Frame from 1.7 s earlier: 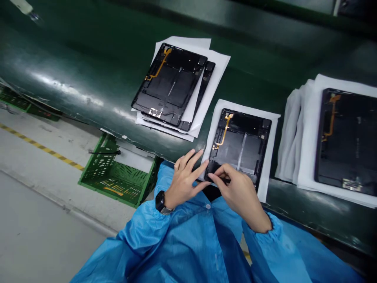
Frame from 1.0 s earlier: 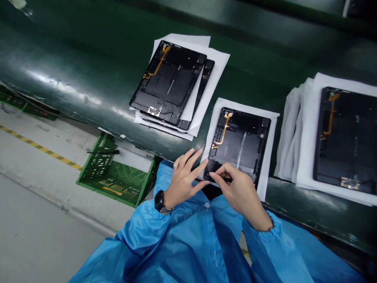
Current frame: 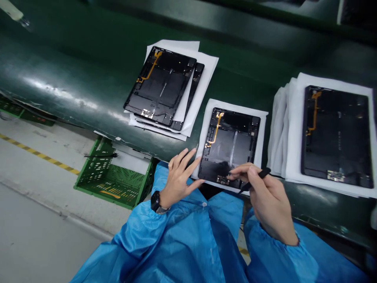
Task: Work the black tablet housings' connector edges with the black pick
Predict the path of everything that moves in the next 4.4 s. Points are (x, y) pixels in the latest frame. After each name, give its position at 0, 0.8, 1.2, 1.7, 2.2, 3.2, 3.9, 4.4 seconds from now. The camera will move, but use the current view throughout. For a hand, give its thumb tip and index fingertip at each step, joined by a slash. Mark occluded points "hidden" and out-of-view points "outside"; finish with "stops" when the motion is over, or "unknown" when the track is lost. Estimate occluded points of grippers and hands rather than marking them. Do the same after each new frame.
black pick: (254, 180) (229, 180) (229, 184) (241, 187) (251, 193) (238, 188) (243, 189) (249, 190)
right hand: (251, 166)/(234, 173) (216, 175)/(212, 175) (217, 178)/(212, 176) (228, 179)/(225, 178) (235, 184)/(232, 181) (223, 181)/(220, 179) (231, 182)/(228, 179) (235, 182)/(232, 180)

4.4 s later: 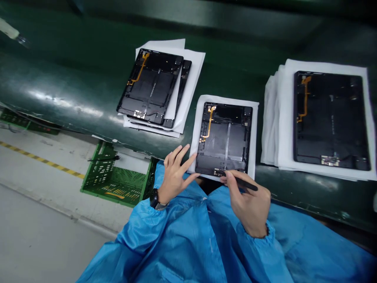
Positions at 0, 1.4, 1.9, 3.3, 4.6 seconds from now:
black pick: (241, 181) (232, 180) (231, 180) (231, 183) (225, 199)
right hand: (227, 174)/(225, 173) (220, 173)/(216, 172) (219, 176)/(215, 174) (217, 177)/(213, 175) (218, 192)/(211, 182)

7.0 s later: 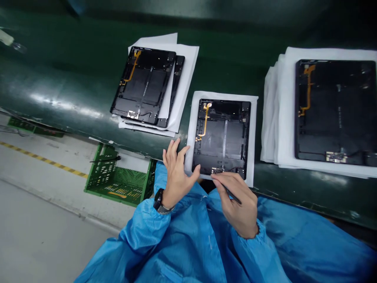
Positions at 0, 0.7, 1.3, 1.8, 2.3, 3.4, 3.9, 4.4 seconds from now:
black pick: (230, 193) (239, 191) (221, 198) (241, 204) (228, 198) hidden outside (357, 182)
black tablet housing on white foam sheet: (221, 138) (222, 138) (222, 138) (223, 138) (219, 140) (210, 142) (344, 115) (311, 116)
left hand: (197, 165)/(190, 148) (199, 175)/(205, 173) (200, 175)/(209, 171) (196, 164)/(202, 154) (222, 108)/(223, 107) (233, 88)/(215, 91) (372, 34)/(346, 36) (329, 57)/(321, 52)
right hand: (216, 183)/(210, 177) (224, 181)/(219, 178) (219, 193)/(209, 182) (232, 195)/(225, 189) (223, 187)/(212, 187) unknown

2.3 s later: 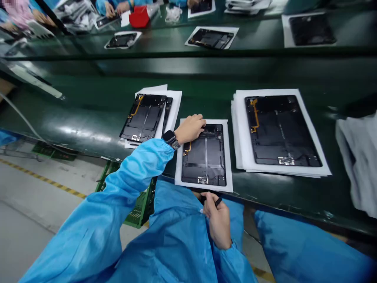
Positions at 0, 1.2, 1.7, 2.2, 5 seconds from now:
black pick: (214, 204) hidden (318, 191) (304, 180) hidden
black tablet housing on white foam sheet: (204, 154) (197, 156) (294, 131) (279, 131) (280, 127)
left hand: (202, 130)/(204, 129) (202, 117)/(193, 119) (277, 85)/(266, 85) (268, 94)/(264, 91) unknown

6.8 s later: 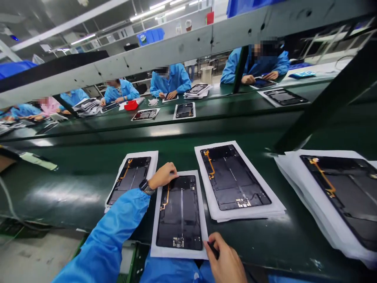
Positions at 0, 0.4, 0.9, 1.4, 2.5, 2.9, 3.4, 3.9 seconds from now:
black pick: (213, 250) (209, 253) (203, 257) (218, 249) (212, 258) (214, 263) (210, 272) (214, 250)
black tablet housing on white foam sheet: (179, 211) (179, 211) (178, 206) (181, 205) stops
left hand: (178, 176)/(175, 176) (175, 177)/(173, 177) (162, 236)/(166, 235) (181, 248)/(188, 240) (183, 237)/(177, 214) stops

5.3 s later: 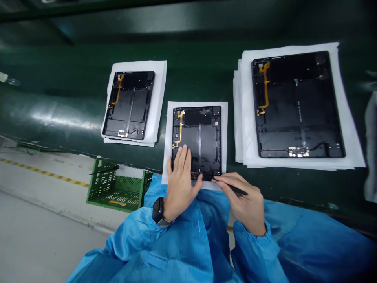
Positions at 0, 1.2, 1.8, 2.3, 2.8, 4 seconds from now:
black pick: (232, 187) (234, 187) (237, 182) (235, 182) (243, 177) (245, 177)
right hand: (219, 183)/(214, 180) (219, 181)/(212, 179) (222, 178)/(214, 176) (221, 178)/(214, 177) (227, 173)/(222, 173) (231, 172)/(227, 171)

